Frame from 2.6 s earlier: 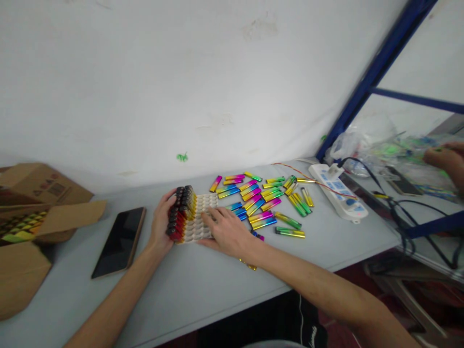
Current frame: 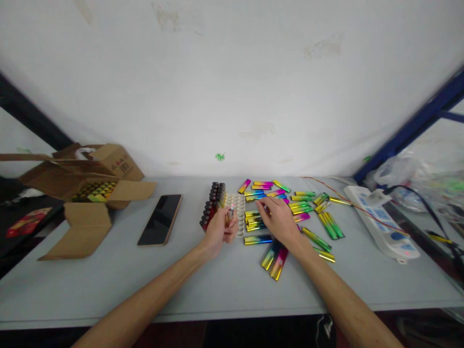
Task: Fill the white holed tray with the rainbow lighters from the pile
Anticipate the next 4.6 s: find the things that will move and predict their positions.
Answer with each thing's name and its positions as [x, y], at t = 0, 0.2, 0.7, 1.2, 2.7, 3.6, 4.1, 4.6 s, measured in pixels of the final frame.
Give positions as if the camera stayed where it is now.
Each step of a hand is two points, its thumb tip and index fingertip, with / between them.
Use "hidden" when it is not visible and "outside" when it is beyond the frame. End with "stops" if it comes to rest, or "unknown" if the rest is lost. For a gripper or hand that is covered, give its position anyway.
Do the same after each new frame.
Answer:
gold lighter: [229, 217] [230, 214] [215, 199] [220, 206] hidden hidden hidden hidden
gold lighter: [322, 205] [322, 205] [322, 205] [322, 205] [312, 194] [236, 222] [227, 217] [229, 216]
left hand: [236, 206]/[230, 226] [235, 201]/[234, 221] [218, 192]/[221, 191] [221, 210]/[220, 206] [250, 231]/[249, 236] [241, 207]/[242, 211] [232, 199]/[230, 222] [234, 204]/[232, 222]
right hand: [257, 204]/[256, 207] [255, 205]/[253, 208] [239, 225]/[236, 216] [238, 228]/[235, 220] [310, 191]/[310, 194] [250, 229]/[247, 228] [256, 214]/[254, 218] [257, 212]/[255, 218]

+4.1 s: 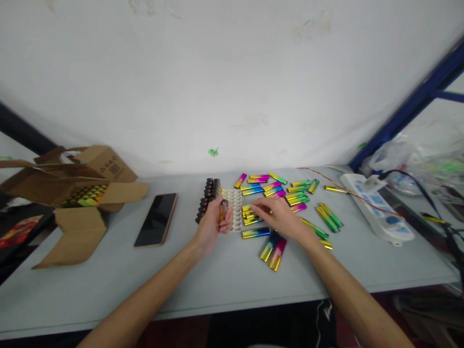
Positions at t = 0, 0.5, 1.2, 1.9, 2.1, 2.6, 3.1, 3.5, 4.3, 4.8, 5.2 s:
gold lighter: [223, 213] [225, 212] [217, 202] [217, 204] hidden hidden hidden hidden hidden hidden hidden
gold lighter: [336, 189] [336, 189] [336, 189] [336, 189] [336, 189] [336, 189] [332, 185] [311, 193] [244, 216] [233, 218] [227, 217]
left hand: [227, 195]/[227, 218] [229, 199]/[228, 218] [216, 201]/[217, 195] [220, 215]/[219, 213] [217, 214]/[220, 209] [206, 193]/[211, 182] [198, 200]/[206, 194] [222, 230]/[222, 237] [239, 209]/[242, 213] [238, 206]/[238, 224] [234, 205]/[229, 223]
right hand: [252, 208]/[251, 212] [253, 206]/[252, 212] [239, 222]/[235, 215] [235, 233]/[232, 218] [234, 232]/[232, 217] [254, 201]/[252, 200] [331, 187]/[325, 180] [329, 188]/[320, 189] [253, 215]/[256, 212] [259, 189]/[260, 190] [260, 193]/[260, 195]

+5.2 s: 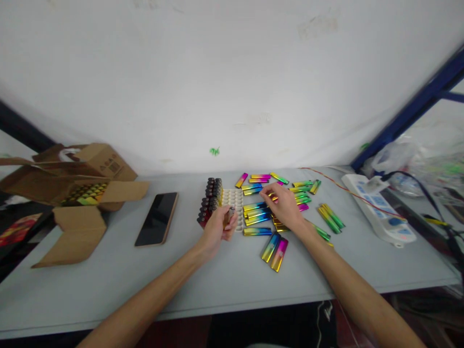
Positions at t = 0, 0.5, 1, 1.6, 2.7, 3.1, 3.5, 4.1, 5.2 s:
gold lighter: [228, 217] [219, 208] [216, 214] [215, 216] hidden hidden hidden hidden hidden
pink-gold lighter: [276, 253] [276, 253] [276, 253] [276, 253] [276, 253] [276, 253] [276, 253] [276, 253] [276, 243]
left hand: [235, 205]/[230, 223] [226, 196]/[226, 196] [218, 215]/[218, 209] [217, 222]/[217, 216] [217, 211]/[219, 196] [207, 198]/[210, 191] stops
right hand: [262, 193]/[262, 195] [262, 197]/[262, 199] [239, 222]/[239, 206] [246, 210]/[244, 208] [309, 173]/[310, 176] [315, 172]/[325, 167] [333, 194]/[334, 186] [330, 218]/[330, 215] [262, 279]/[263, 245]

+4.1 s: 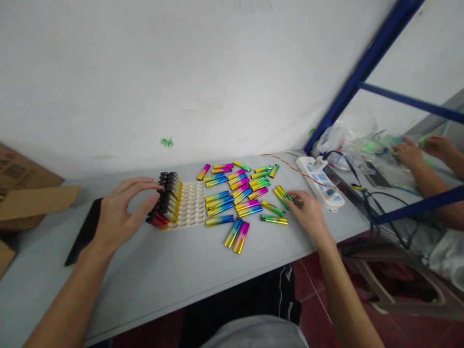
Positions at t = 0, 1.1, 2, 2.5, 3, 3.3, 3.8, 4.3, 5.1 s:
gold lighter: hidden hidden hidden [215, 195] [215, 195] [215, 192] [170, 206] [136, 184] [190, 214]
pink-gold lighter: [241, 238] [241, 231] [246, 225] [248, 222] [244, 226] stops
blue-gold lighter: [233, 233] [232, 228] [218, 215] [224, 218] stops
left hand: [156, 194]/[161, 189] [157, 194]/[162, 186] [175, 206]/[180, 193] [178, 209]/[180, 197] [175, 205]/[180, 192] [153, 195]/[159, 184] [180, 208]/[180, 202] [144, 186]/[147, 181] [203, 206]/[191, 228]
right hand: [284, 197]/[286, 195] [224, 265]/[223, 234] [209, 235]/[206, 211] [222, 231]/[217, 213] [223, 195]/[222, 195] [221, 192]/[220, 192] [187, 204]/[193, 197] [209, 190]/[205, 189] [208, 191]/[204, 190]

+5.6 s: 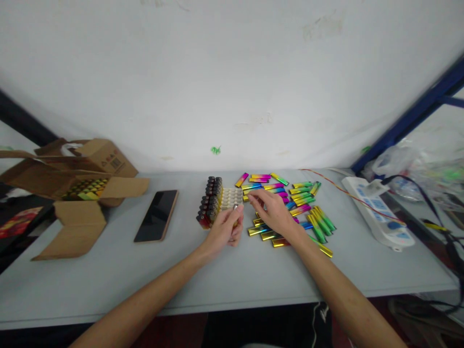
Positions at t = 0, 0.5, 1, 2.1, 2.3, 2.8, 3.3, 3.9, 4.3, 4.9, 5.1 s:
gold lighter: [236, 217] [214, 203] [213, 216] [212, 223] [215, 222] [215, 223] [215, 223] [212, 211] stops
left hand: [245, 206]/[240, 221] [215, 200]/[216, 196] [213, 222]/[220, 210] [211, 224]/[214, 222] [214, 225]/[219, 225] [218, 224]/[220, 220] [217, 229]/[218, 225] [220, 218]/[224, 208] [210, 185]/[213, 175] [214, 181]/[215, 170] [214, 180]/[215, 170]
right hand: [250, 199]/[246, 199] [244, 208]/[239, 207] [238, 217]/[235, 212] [231, 236]/[230, 216] [232, 237]/[230, 215] [232, 235]/[231, 217] [231, 235]/[231, 217] [231, 235]/[229, 212] [226, 234]/[228, 209] [225, 220]/[228, 199] [255, 186]/[253, 179]

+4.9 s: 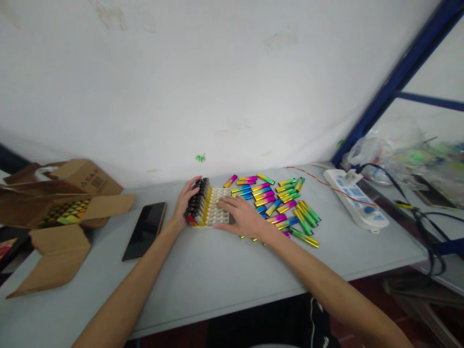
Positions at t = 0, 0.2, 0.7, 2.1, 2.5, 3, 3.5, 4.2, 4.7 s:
green-gold lighter: [304, 238] [304, 238] [304, 238] [304, 238] [301, 223] [244, 202] [225, 203] [222, 198] [214, 179]
left hand: [201, 189]/[201, 178] [200, 188]/[201, 178] [193, 185]/[197, 175] [299, 237]/[301, 230] [297, 228]/[296, 221] [244, 197]/[245, 200] [225, 190]/[228, 212] [223, 184]/[230, 195] [218, 176]/[215, 172]
right hand: [215, 226]/[216, 205] [241, 190]/[239, 183] [268, 184]/[264, 182] [295, 168]/[295, 172] [297, 167]/[296, 171] [279, 176]/[280, 180] [265, 185]/[266, 189] [240, 209]/[238, 207] [224, 237]/[219, 215]

